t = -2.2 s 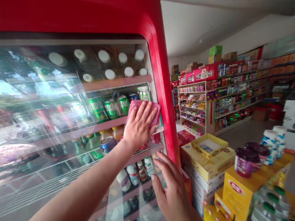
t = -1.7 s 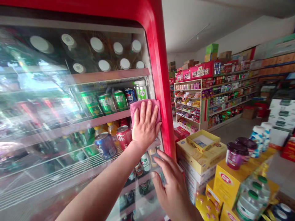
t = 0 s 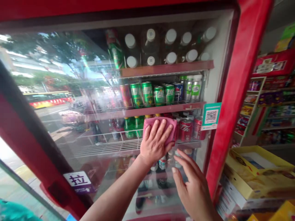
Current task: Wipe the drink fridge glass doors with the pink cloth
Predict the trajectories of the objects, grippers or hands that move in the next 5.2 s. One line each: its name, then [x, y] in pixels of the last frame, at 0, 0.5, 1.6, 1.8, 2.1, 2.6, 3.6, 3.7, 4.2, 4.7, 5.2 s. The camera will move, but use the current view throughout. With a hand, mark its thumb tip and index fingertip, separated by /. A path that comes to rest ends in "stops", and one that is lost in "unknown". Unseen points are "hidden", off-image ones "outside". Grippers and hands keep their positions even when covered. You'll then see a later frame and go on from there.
pink cloth: [160, 130] [89, 138] [53, 141] [82, 139] [40, 125] [106, 133] [76, 158] [62, 161] [122, 150] [108, 151] [139, 145]
left hand: [172, 144]/[170, 126] [112, 144]/[92, 132] [82, 148]/[53, 137] [102, 148]/[83, 134] [73, 133]/[42, 118] [118, 147]/[112, 129] [92, 166]/[83, 154] [85, 167]/[71, 156] [135, 159]/[126, 147] [127, 160]/[114, 149] [153, 157]/[149, 144]
right hand: [176, 168]/[174, 158] [147, 166]/[145, 156] [118, 172]/[116, 162] [103, 176]/[101, 165] [95, 177]/[92, 168] [100, 181]/[95, 173] [105, 195]/[100, 191] [109, 195]/[103, 191] [121, 191]/[114, 186] [152, 170]/[153, 154] [169, 163]/[169, 150]

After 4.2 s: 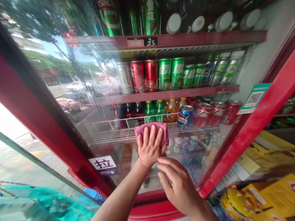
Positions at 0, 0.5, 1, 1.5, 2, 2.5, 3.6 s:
pink cloth: [152, 133] [138, 135] [170, 128] [212, 123] [188, 129] [221, 126] [238, 119]
left hand: [163, 142]/[159, 130] [155, 143]/[146, 132] [181, 140]/[183, 127] [219, 133]/[226, 120] [196, 139]/[198, 128] [230, 135]/[238, 123] [195, 158]/[204, 147]
right hand: [164, 171]/[157, 167] [192, 151]/[192, 136] [207, 144]/[209, 132] [229, 144]/[231, 133] [244, 147]/[245, 137] [253, 147]/[253, 137] [221, 125]/[244, 113]

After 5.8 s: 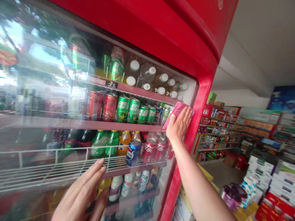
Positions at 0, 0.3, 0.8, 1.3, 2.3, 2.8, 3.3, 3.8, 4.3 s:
pink cloth: [178, 115] [121, 121] [144, 112] [87, 129] [25, 158] [101, 119] outside outside outside
left hand: [100, 193]/[106, 170] [87, 165]/[82, 141] [4, 182]/outside outside outside outside unknown
right hand: [175, 114]/[187, 107] [103, 133]/[114, 110] [133, 113]/[151, 99] [66, 148]/[77, 119] outside [86, 129]/[93, 105] outside outside outside

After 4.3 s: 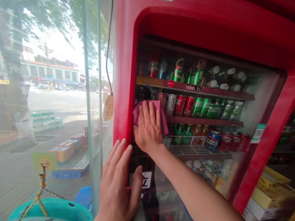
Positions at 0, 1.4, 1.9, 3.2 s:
pink cloth: [150, 117] [160, 151] [148, 156] [184, 140]
left hand: [136, 167]/[132, 147] [141, 181]/[141, 161] [143, 181]/[141, 161] [180, 165]/[177, 147]
right hand: [134, 124]/[139, 107] [146, 160]/[150, 145] [134, 163]/[137, 147] [174, 150]/[179, 135]

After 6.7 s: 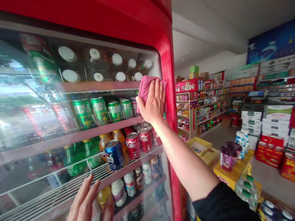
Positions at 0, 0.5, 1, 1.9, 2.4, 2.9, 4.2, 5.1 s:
pink cloth: [152, 90] [109, 136] [72, 116] outside outside outside outside outside
right hand: [137, 97]/[152, 82] [96, 156]/[93, 132] [43, 131]/[59, 101] outside outside unknown

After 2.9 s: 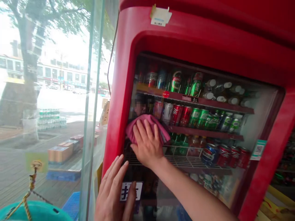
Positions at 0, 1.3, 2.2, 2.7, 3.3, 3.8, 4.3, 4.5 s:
pink cloth: [147, 130] [175, 145] [164, 145] [203, 150] [154, 155] [144, 153] [190, 155] [204, 155]
right hand: [132, 142]/[134, 125] [163, 150]/[171, 136] [203, 187]/[197, 179] [210, 196]/[208, 192] [204, 202]/[201, 196] [198, 204]/[193, 199] [221, 187]/[221, 169] [224, 182]/[226, 165]

